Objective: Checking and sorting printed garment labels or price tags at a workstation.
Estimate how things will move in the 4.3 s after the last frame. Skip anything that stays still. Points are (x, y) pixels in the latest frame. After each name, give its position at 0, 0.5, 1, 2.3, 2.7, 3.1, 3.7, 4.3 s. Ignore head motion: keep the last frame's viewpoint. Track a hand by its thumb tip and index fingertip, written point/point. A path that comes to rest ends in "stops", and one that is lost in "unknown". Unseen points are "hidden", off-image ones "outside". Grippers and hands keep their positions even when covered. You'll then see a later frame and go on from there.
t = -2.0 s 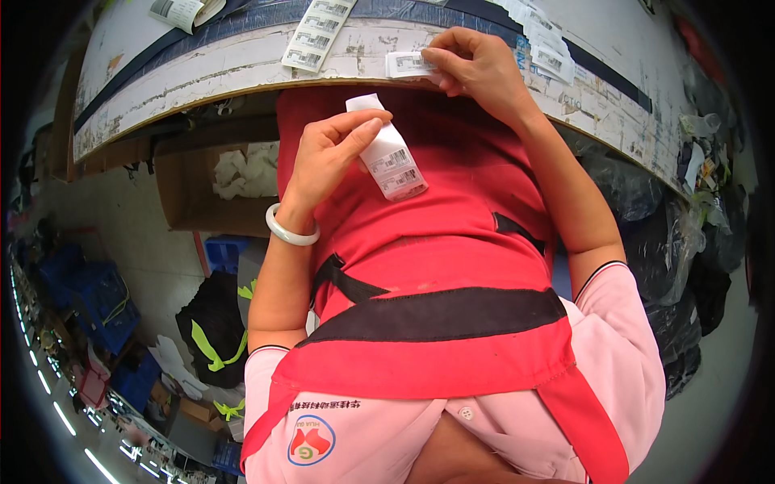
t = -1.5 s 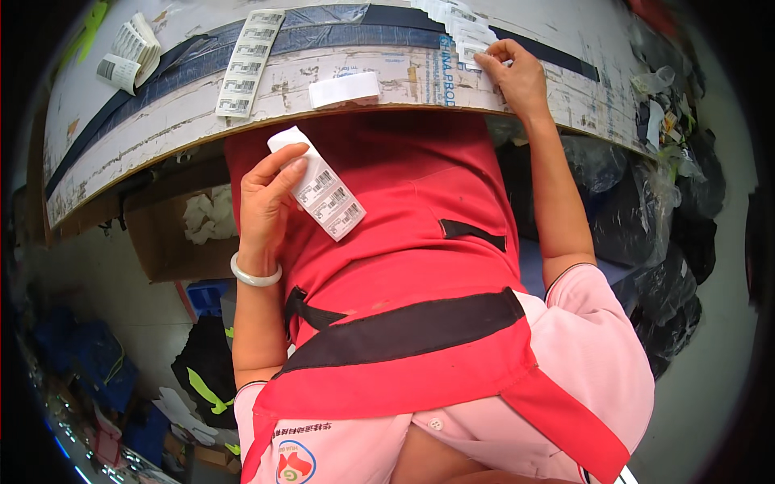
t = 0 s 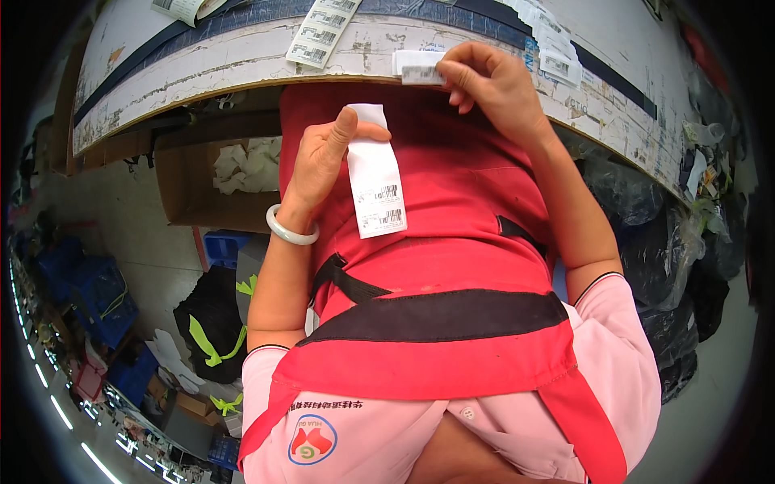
white label backing strip: (375, 172) (376, 158) (376, 160) (377, 140) (372, 138) (369, 140) (361, 140) hidden
single barcode label: (423, 74) (422, 61) (419, 61) (562, 73) stops
single barcode label: hidden hidden hidden (398, 166) (381, 151) (376, 155) (431, 61) (420, 61)
left hand: (352, 111)/(383, 138) (365, 116)/(384, 134) (367, 117)/(385, 135) (379, 140)/(386, 124) (386, 165)/(382, 118) (389, 159)/(391, 142) (357, 128)/(382, 144) unknown
right hand: (443, 69)/(441, 71) (441, 51)/(442, 56) (438, 52)/(440, 59) (417, 162)/(419, 164) (406, 143)/(407, 147) (402, 148)/(401, 151) (451, 57)/(449, 62) (441, 54)/(442, 59)

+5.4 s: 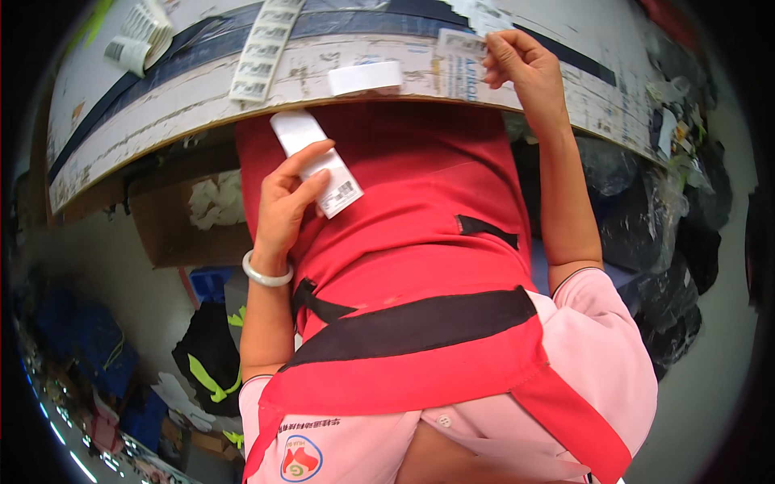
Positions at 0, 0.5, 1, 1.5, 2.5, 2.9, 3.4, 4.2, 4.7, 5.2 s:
white label backing strip: (316, 163) (319, 155) (313, 143) (318, 157) (323, 157) (323, 157) (325, 157) (251, 182) (240, 201) (199, 200)
single barcode label: (463, 44) (503, 48) (506, 64) (506, 64) (506, 64) (506, 64) (506, 64) hidden hidden hidden
single barcode label: (340, 196) (345, 180) (336, 165) (364, 81) (359, 76) (357, 76) (359, 75) (511, 63) (485, 24) hidden
left hand: (326, 172)/(331, 147) (326, 161)/(335, 148) (342, 181)/(344, 162) (313, 162)/(343, 169) (324, 162)/(346, 172) (325, 162)/(347, 172) (327, 162)/(346, 170) (254, 189)/(261, 172) (231, 195)/(235, 184) (207, 200)/(191, 201)
right hand: (489, 42)/(481, 47) (487, 71)/(501, 65) (353, 167)/(356, 170) (383, 76)/(381, 78) (374, 65)/(377, 69) (372, 65)/(377, 69) (379, 60)/(381, 66) (517, 73)/(529, 65) (500, 37)/(502, 23) (341, 67)/(333, 45)

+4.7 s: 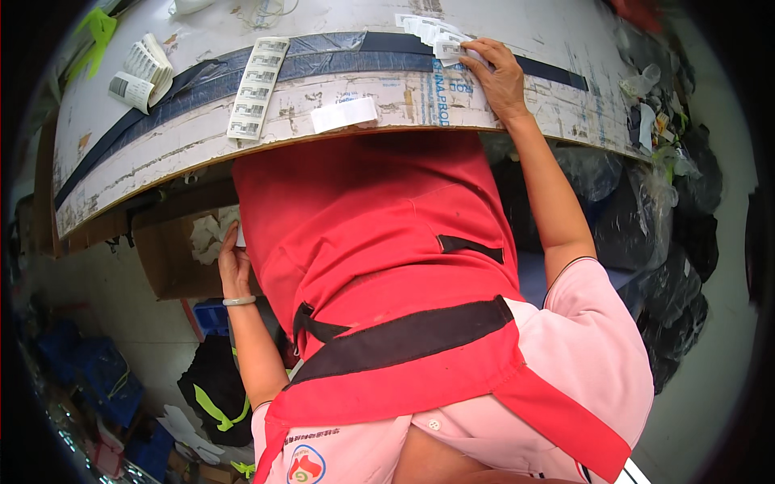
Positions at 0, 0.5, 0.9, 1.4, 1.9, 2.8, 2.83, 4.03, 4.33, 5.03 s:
white label backing strip: (240, 236) (200, 235) hidden hidden hidden hidden hidden hidden hidden hidden
strip of barcode labels: (257, 87) (257, 87) (257, 87) (249, 111) (230, 155) (302, 237) (303, 237) (311, 216) stops
single barcode label: hidden hidden hidden hidden hidden (305, 193) (306, 193) (346, 111) (341, 114) (340, 114)
left hand: (231, 230)/(235, 220) (209, 235)/(193, 237) (227, 157)/(219, 143) (247, 144)/(233, 129) (221, 176)/(253, 169) (314, 200)/(322, 196) (314, 200)/(322, 196) (305, 181)/(316, 181) stops
right hand: (466, 61)/(467, 46) (321, 106)/(312, 87) (293, 40)/(288, 24) (254, 112)/(240, 83) (265, 176)/(262, 170) (330, 188)/(324, 193) (331, 188)/(325, 194) (361, 98)/(363, 104) (353, 101)/(357, 106) (352, 104)/(357, 108)

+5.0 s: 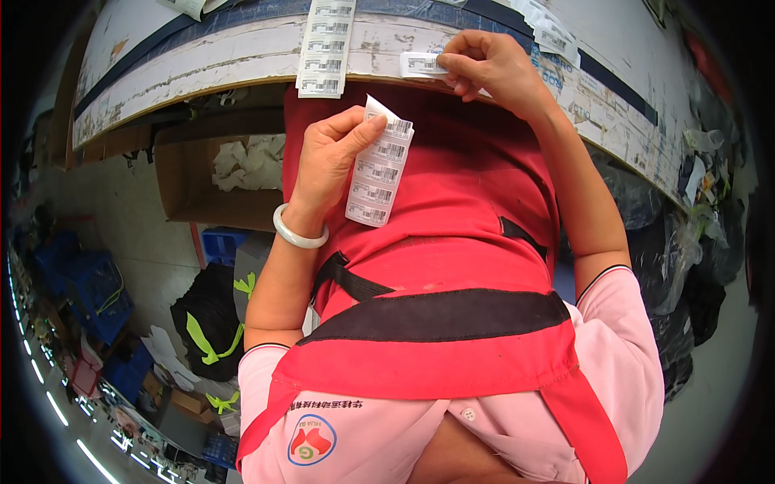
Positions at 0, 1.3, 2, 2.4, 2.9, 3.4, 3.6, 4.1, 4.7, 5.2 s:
strip of barcode labels: (379, 165) (381, 162) (391, 156) (378, 150) (390, 147) (392, 146) (395, 148) stops
single barcode label: (425, 64) (545, 42) hidden hidden hidden hidden hidden hidden hidden hidden
single barcode label: (392, 126) (392, 122) (398, 120) (415, 66) (435, 8) (393, 17) (390, 24) (390, 26) hidden hidden
left hand: (380, 120)/(391, 125) (378, 116)/(390, 118) (381, 112)/(391, 127) (363, 90)/(377, 111) (389, 89)/(385, 98) (392, 90)/(389, 76) (395, 92)/(394, 71) stops
right hand: (443, 58)/(444, 64) (550, 51)/(564, 54) (417, 127)/(417, 121) (440, 108)/(451, 55) (453, 83)/(456, 23) (424, 80)/(420, 30) (419, 80)/(414, 33) (418, 82)/(411, 37) (452, 94)/(456, 46) (435, 85)/(439, 30)

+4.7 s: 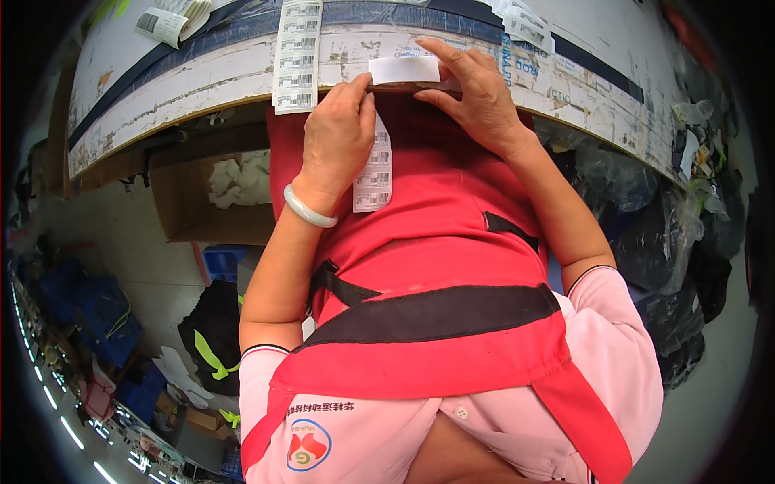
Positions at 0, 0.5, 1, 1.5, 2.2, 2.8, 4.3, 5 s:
single barcode label: hidden hidden (350, 29) (376, 22) (398, 22) (362, 24) (400, 66) (399, 67)
left hand: (369, 96)/(371, 79) (370, 97)/(369, 80) (370, 97)/(371, 79) (370, 99)/(368, 78) (369, 101)/(368, 77) (368, 102)/(367, 78) (355, 108)/(356, 90) unknown
right hand: (425, 94)/(422, 45) (406, 87)/(400, 33) (385, 86)/(373, 39) (406, 88)/(398, 34) (431, 85)/(420, 35) (397, 85)/(387, 35) (419, 56)/(419, 61) (413, 58)/(419, 64)

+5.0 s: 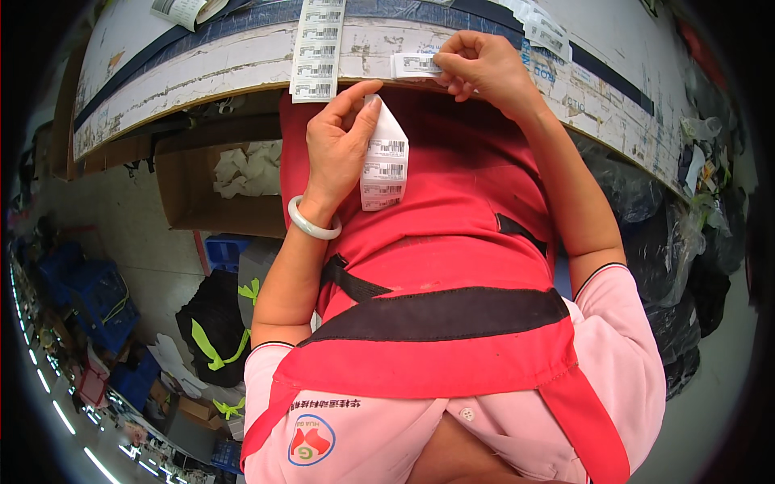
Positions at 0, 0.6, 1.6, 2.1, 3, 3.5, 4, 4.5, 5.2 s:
strip of barcode labels: (384, 155) (384, 157) (390, 163) (391, 154) (397, 167) (396, 186) (399, 182) (398, 183) (392, 168)
single barcode label: (420, 64) (426, 66) (449, 86) hidden hidden hidden hidden hidden hidden
single barcode label: (386, 149) (386, 151) hidden hidden (387, 144) (432, 63) (425, 63) (418, 64) (542, 42)
right hand: (435, 56)/(439, 63) (448, 56)/(447, 64) (480, 77)/(473, 80) (412, 150)/(409, 148) (417, 140)/(411, 136) (450, 56)/(449, 61) unknown

